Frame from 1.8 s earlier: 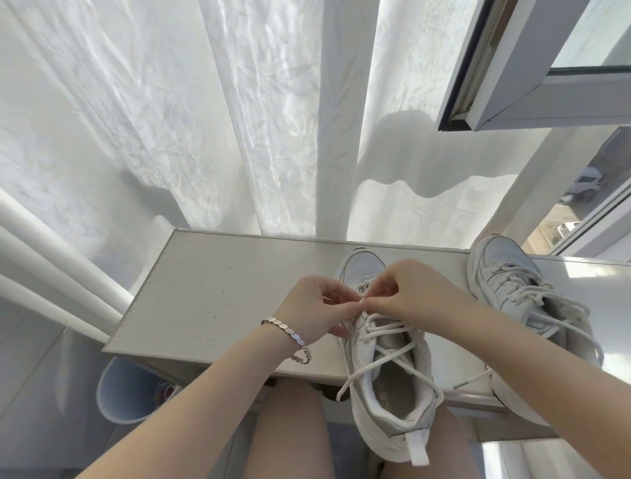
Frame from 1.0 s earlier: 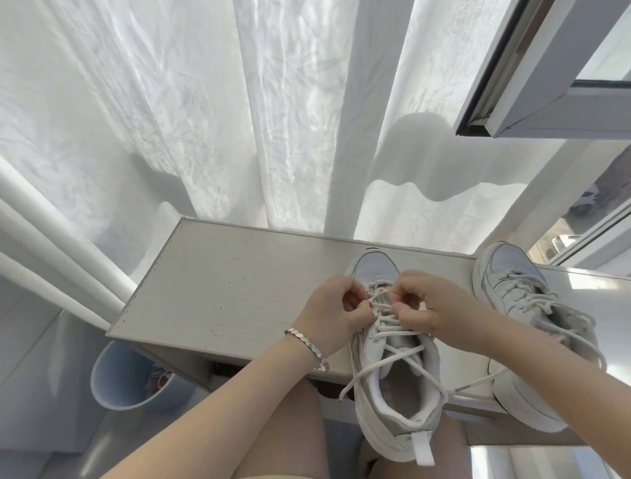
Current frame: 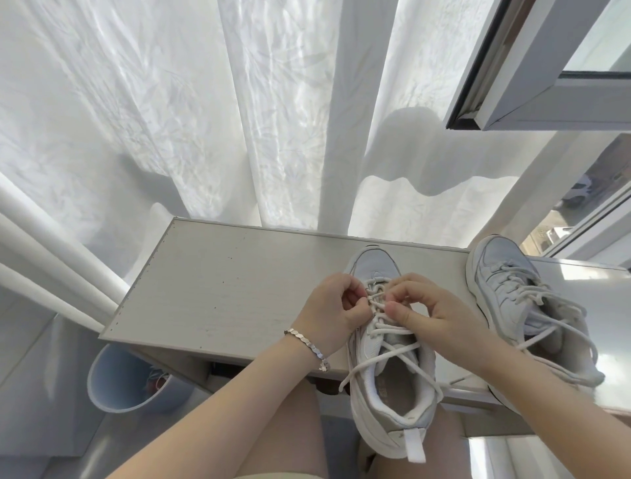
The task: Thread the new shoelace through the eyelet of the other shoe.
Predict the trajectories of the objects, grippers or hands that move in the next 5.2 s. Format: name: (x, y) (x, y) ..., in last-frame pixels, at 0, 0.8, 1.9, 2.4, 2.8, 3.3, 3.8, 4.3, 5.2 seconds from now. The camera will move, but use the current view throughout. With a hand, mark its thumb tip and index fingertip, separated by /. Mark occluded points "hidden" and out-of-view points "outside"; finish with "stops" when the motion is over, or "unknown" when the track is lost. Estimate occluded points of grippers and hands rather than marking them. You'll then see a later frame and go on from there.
white shoelace: (385, 323) (387, 318) (392, 325) (395, 326) (391, 325) (386, 327) (386, 327) (385, 326) (398, 318)
left hand: (368, 299)/(369, 299) (363, 299)/(369, 299) (401, 308)/(394, 311) (402, 307)/(403, 285) (394, 305)/(390, 305) (369, 290)/(368, 297) (366, 289)/(368, 296) (365, 289)/(365, 294) (410, 315)/(385, 288)
right hand: (377, 305)/(387, 318) (385, 291)/(397, 301) (386, 317)/(396, 306) (391, 317)/(401, 308) (389, 306)/(398, 318) (384, 300)/(390, 311) (402, 335)/(401, 332) (374, 302)/(379, 317) (394, 297)/(398, 316)

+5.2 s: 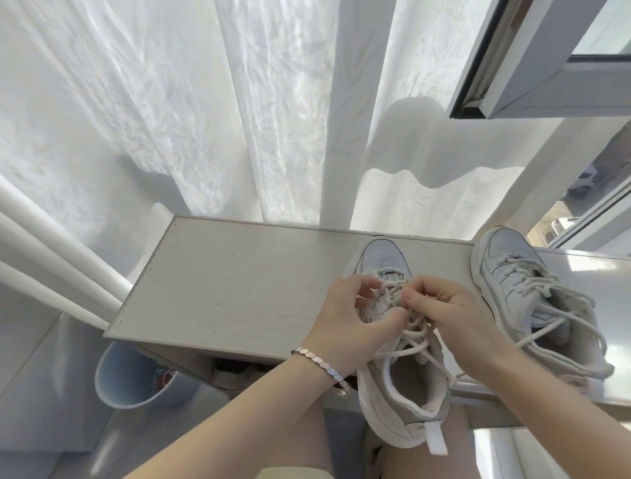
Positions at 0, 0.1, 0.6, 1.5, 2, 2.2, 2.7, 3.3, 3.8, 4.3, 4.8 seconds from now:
white sneaker: (396, 342) (399, 342) (388, 339) (401, 342) (402, 342) (403, 343) (404, 339) (404, 339) (401, 334) (409, 337) (409, 337)
white shoelace: (402, 312) (405, 312) (386, 313) (396, 314) (401, 313) (402, 313) (405, 309) (404, 311) (400, 306) (408, 307) (408, 306)
left hand: (415, 309)/(389, 282) (420, 317)/(395, 279) (366, 308)/(369, 287) (392, 313)/(381, 293) (396, 313)/(387, 299) (397, 314)/(390, 302) (396, 313)/(386, 307) (396, 315)/(387, 310) (391, 313)/(381, 307) (407, 319)/(394, 309) (407, 314)/(396, 311)
right hand: (398, 291)/(402, 311) (398, 289)/(407, 308) (383, 286)/(380, 301) (389, 297)/(393, 301) (384, 292)/(393, 277) (397, 287)/(394, 281) (386, 267)/(393, 270) (407, 304)/(437, 299) (411, 287)/(421, 290) (434, 289)/(435, 304) (415, 281)/(420, 297)

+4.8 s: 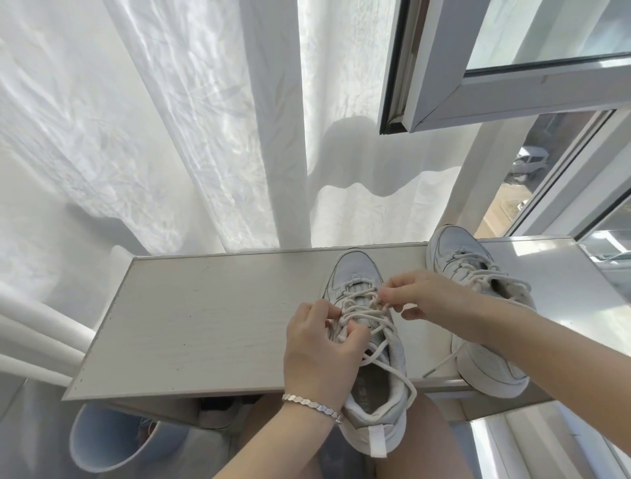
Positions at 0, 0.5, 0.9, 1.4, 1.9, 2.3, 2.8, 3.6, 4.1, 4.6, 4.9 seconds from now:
white sneaker: (366, 348) (368, 348) (365, 347) (357, 338) (357, 338) (360, 335) (360, 334) (358, 336) (361, 337) stops
left hand: (361, 326)/(351, 324) (362, 294)/(366, 300) (336, 289)/(341, 299) (321, 289)/(331, 295) (351, 298)/(341, 306) (364, 300)/(353, 301) (373, 330)/(348, 308) (368, 328)/(351, 309) (369, 335)/(354, 316) stops
right hand: (369, 291)/(375, 306) (370, 290)/(373, 303) (381, 290)/(387, 304) (382, 286)/(381, 291) (359, 298)/(365, 299) (360, 294)/(368, 300) (344, 299)/(345, 298) (347, 322)/(356, 326) (346, 306)/(348, 302) (353, 299)/(356, 313) (393, 272)/(383, 277)

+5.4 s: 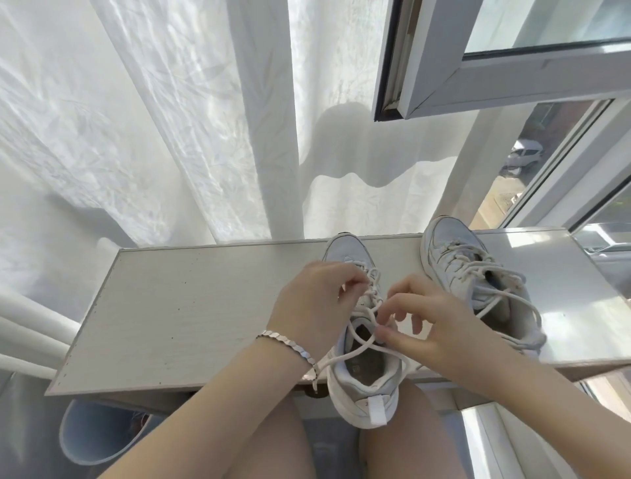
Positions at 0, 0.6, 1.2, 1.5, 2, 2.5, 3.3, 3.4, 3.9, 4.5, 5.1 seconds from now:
white shoelace: (365, 308) (366, 307) (359, 306) (358, 303) (346, 308) (354, 310) (368, 308) (367, 307) (355, 297) (372, 297) (370, 304)
left hand: (367, 281)/(373, 285) (353, 278)/(362, 287) (349, 267)/(354, 279) (360, 319)/(347, 283) (351, 306)/(344, 289) (349, 307)/(347, 290) (354, 299)/(356, 303) (354, 306)/(373, 307) (343, 285)/(335, 274) (355, 298)/(349, 306) (364, 313)/(370, 324)
right hand: (368, 331)/(375, 332) (368, 323)/(368, 320) (365, 317)/(363, 318) (369, 319)/(370, 316) (347, 308)/(358, 331) (370, 304)/(371, 338) (360, 308)/(367, 303) (358, 305)/(366, 303) (352, 321)/(358, 315) (369, 293)/(366, 295) (365, 307)/(361, 311)

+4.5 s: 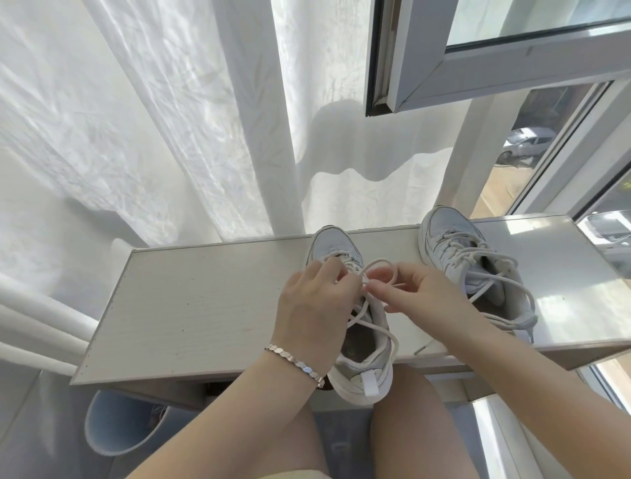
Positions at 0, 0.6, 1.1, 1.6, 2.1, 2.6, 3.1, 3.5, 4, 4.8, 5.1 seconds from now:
white sneaker: (352, 312) (351, 313) (347, 313) (348, 313) (346, 314) (346, 316) (344, 316) (344, 316) (345, 318) (368, 321) (335, 305)
white shoelace: (366, 284) (363, 290) (348, 292) (351, 293) (348, 293) (342, 294) (341, 299) (344, 303) (341, 295) (353, 288) (336, 279)
left hand: (350, 286)/(345, 294) (357, 298)/(364, 309) (326, 267)/(332, 273) (342, 299)/(338, 277) (331, 296)/(332, 281) (336, 314)/(326, 302) (334, 306)/(327, 307) (336, 301)/(330, 304) (338, 301)/(330, 306) (330, 312)/(333, 319) (312, 292)/(312, 294)
right hand: (363, 280)/(361, 282) (359, 294)/(356, 298) (357, 292)/(357, 285) (356, 293)/(358, 284) (364, 300)/(363, 294) (332, 334)/(347, 316) (349, 336)/(357, 340) (361, 312)/(372, 353) (334, 290)/(339, 288) (354, 272)/(358, 270) (345, 282)/(363, 290)

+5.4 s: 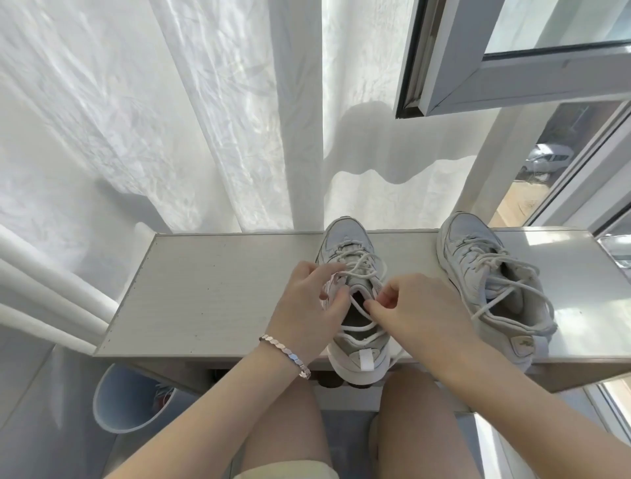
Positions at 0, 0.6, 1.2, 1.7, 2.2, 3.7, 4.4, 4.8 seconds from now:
white sneaker: (354, 298) (357, 298) (362, 299) (358, 301) (361, 296) (371, 295) stops
white shoelace: (358, 275) (362, 276) (375, 284) (357, 280) (364, 286) (396, 262) (374, 240) (371, 250)
left hand: (347, 284)/(351, 261) (356, 282)/(358, 262) (358, 278)/(357, 268) (353, 285)/(347, 290) (351, 282)/(348, 269) (367, 243)/(371, 263) (380, 171)/(383, 210) (369, 219)/(366, 247)
right hand: (363, 291)/(375, 305) (373, 287)/(376, 299) (407, 278)/(424, 301) (349, 317)/(363, 317) (369, 318)/(372, 341) (447, 216)/(413, 251) (361, 198)/(361, 230) (378, 228)/(367, 243)

